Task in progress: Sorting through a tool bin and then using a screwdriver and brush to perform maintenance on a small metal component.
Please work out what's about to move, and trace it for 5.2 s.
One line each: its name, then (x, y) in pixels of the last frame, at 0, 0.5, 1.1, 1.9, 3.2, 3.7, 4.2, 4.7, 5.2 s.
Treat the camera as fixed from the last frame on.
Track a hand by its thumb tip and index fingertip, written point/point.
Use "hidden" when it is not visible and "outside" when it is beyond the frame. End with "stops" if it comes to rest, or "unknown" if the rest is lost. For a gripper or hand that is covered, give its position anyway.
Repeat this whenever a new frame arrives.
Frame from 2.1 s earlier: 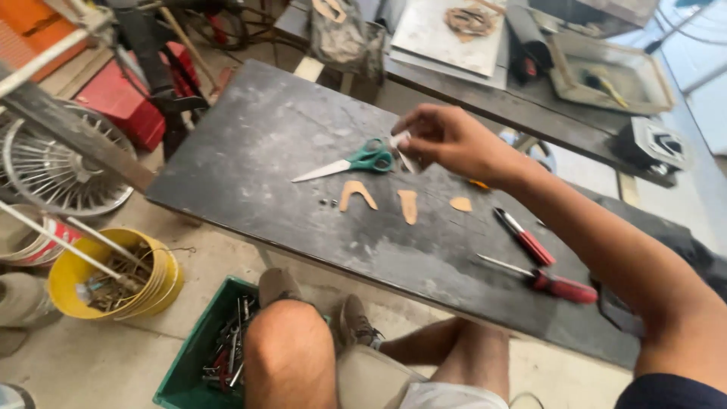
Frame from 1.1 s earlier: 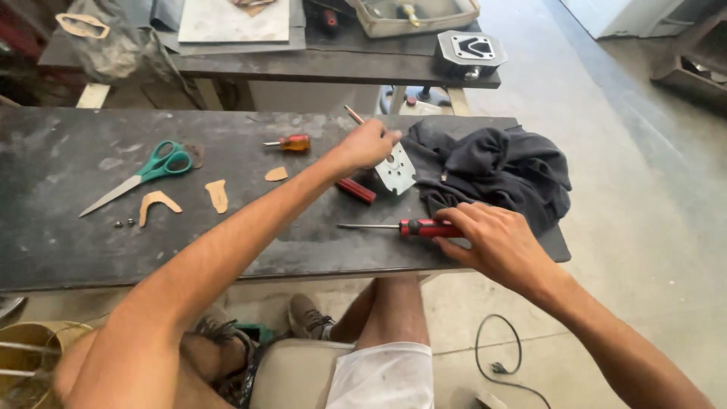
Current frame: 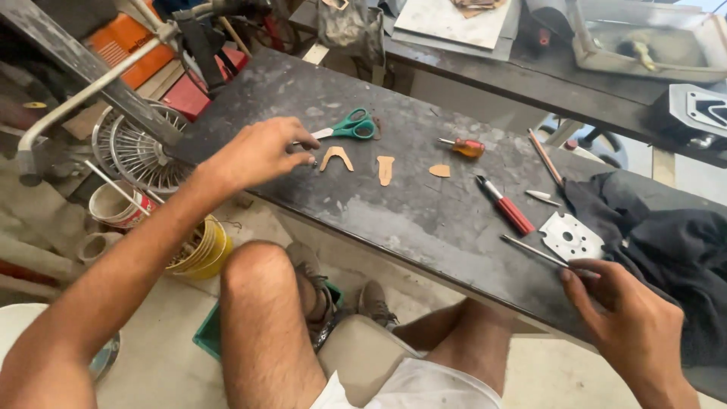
stubby orange screwdriver: (465, 147) (465, 147) (465, 147) (465, 147) (465, 147) (440, 164) (370, 127) (307, 92) (313, 92)
U-shaped tan gasket piece: (335, 155) (335, 155) (335, 155) (335, 155) (335, 155) (335, 155) (335, 155) (289, 102) (292, 107)
long red-handled screwdriver: (559, 262) (555, 258) (605, 257) (608, 259) (572, 261) (573, 263) (572, 262) (577, 253) (628, 255)
left hand: (305, 159)/(312, 146) (308, 169)/(320, 161) (450, 76)/(455, 68) (610, 12)/(607, 6) (403, 136)/(411, 104) (417, 188)/(433, 169) (426, 176)/(445, 164) (372, 135)/(386, 109) (565, 83)/(545, 73)
right hand: (571, 280)/(584, 267) (546, 265)/(553, 254) (578, 272)/(583, 264) (564, 279)/(575, 273) (573, 262)/(584, 261) (572, 268)/(582, 266) (580, 266)/(590, 268) (573, 258)/(581, 258) (579, 262)/(589, 256)

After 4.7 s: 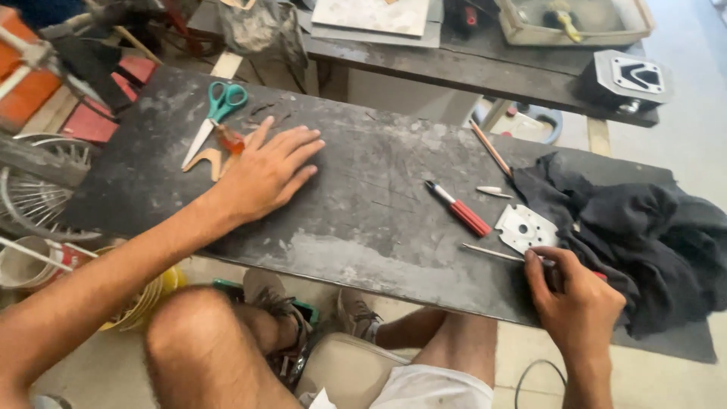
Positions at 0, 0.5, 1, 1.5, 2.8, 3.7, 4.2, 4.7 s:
U-shaped tan gasket piece: (208, 157) (224, 168) stops
long red-handled screwdriver: (534, 261) (558, 261) (569, 259) (578, 258) (584, 270) (571, 286) stops
red craft knife: (459, 209) (459, 209) (459, 209) (459, 209) (459, 209) (478, 204) (554, 130) (540, 75)
rectangular plastic wash tray: (571, 19) (571, 19) (580, 20) (573, 10) (469, 74) (374, 205) (378, 201) (417, 248)
yellow-handled paintbrush: (563, 20) (563, 20) (563, 20) (563, 20) (428, 88) (378, 209) stops
left hand: (309, 171)/(317, 141) (491, 75)/(471, 66) (530, 23)/(513, 42) (517, 17)/(513, 26) (367, 99)/(364, 133) (327, 264)/(308, 265) (326, 260)/(320, 266) (386, 307)/(389, 314)
right hand: (532, 254)/(540, 252) (538, 259)/(546, 251) (540, 268)/(549, 261) (545, 266)/(550, 259) (552, 265)/(558, 257) (475, 219)/(490, 207) (560, 148)/(569, 142) (546, 83)/(557, 78)

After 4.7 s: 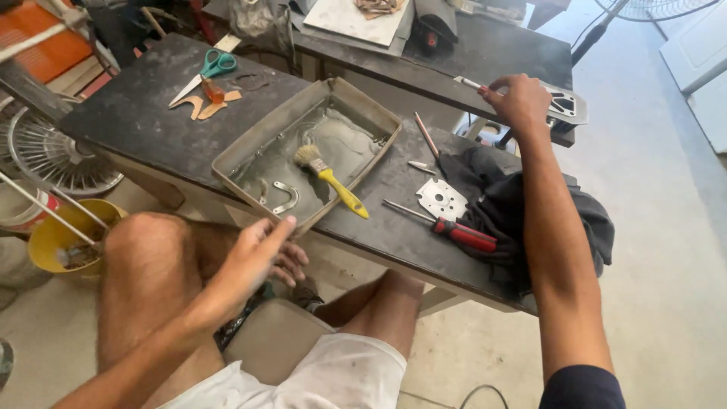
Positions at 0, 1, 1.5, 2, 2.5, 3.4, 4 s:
red craft knife: (477, 87) (457, 80) stops
rectangular plastic wash tray: (308, 153) (314, 138) stops
yellow-handled paintbrush: (332, 182) (332, 182) (332, 182) (380, 243) (399, 186) (421, 192) (400, 201)
small flat metal reed valve: hidden hidden hidden (334, 137) (338, 157) (345, 186) (352, 186)
left hand: (290, 219)/(297, 236) (340, 306)/(342, 299) (225, 224)/(230, 212) (309, 134)/(314, 124) (356, 172)/(363, 144) (325, 195)/(329, 188) (316, 211)/(330, 197)
right hand: (481, 95)/(493, 94) (475, 84)/(489, 79) (368, 151)/(368, 148) (384, 229)/(398, 197) (388, 163)/(395, 146) (376, 175)/(383, 161) (361, 178)/(368, 169)

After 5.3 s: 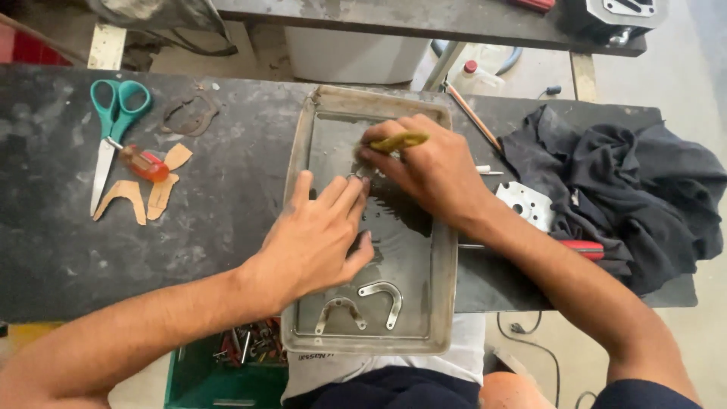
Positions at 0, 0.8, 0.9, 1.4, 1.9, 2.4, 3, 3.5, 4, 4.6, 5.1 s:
yellow-handled paintbrush: (394, 143) (419, 112) (410, 128) (417, 110) (421, 110) (419, 118) (420, 108) (420, 121) (421, 126) (465, 101) (460, 97)
left hand: (365, 233)/(359, 183) (364, 235)/(359, 184) (365, 236)/(360, 183) (365, 236)/(361, 182) (364, 235)/(362, 179) (363, 234)/(361, 181) (365, 234)/(363, 179) (364, 234)/(361, 180) (365, 232)/(362, 177) (348, 173)/(354, 144) (345, 178)/(345, 144)
right hand: (370, 151)/(374, 132) (379, 144)/(383, 130) (374, 149)/(379, 131) (374, 147)/(377, 131) (375, 141)/(375, 124) (375, 145)/(375, 130) (380, 142)/(380, 127) (373, 148)/(376, 135) (372, 150)/(373, 135) (411, 107)/(411, 98) (417, 105)/(420, 98)

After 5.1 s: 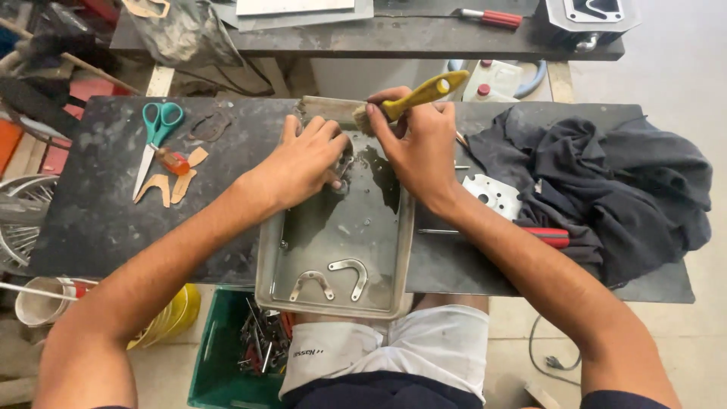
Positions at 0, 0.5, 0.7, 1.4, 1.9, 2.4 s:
yellow-handled paintbrush: (411, 100) (415, 90) (417, 87) (409, 94) (366, 160) (431, 82)
small flat metal reed valve: (343, 170) (339, 168) (331, 147) (341, 166) (344, 172) (333, 152)
left hand: (338, 185)/(334, 156) (333, 182)/(330, 140) (329, 143)/(324, 130) (335, 147)/(338, 141) (337, 155)/(337, 147) (325, 138)/(338, 136)
right hand: (370, 109)/(371, 104) (375, 104)/(375, 98) (373, 103)/(375, 96) (358, 110)/(359, 97) (346, 192)/(342, 179) (381, 114)/(380, 104)

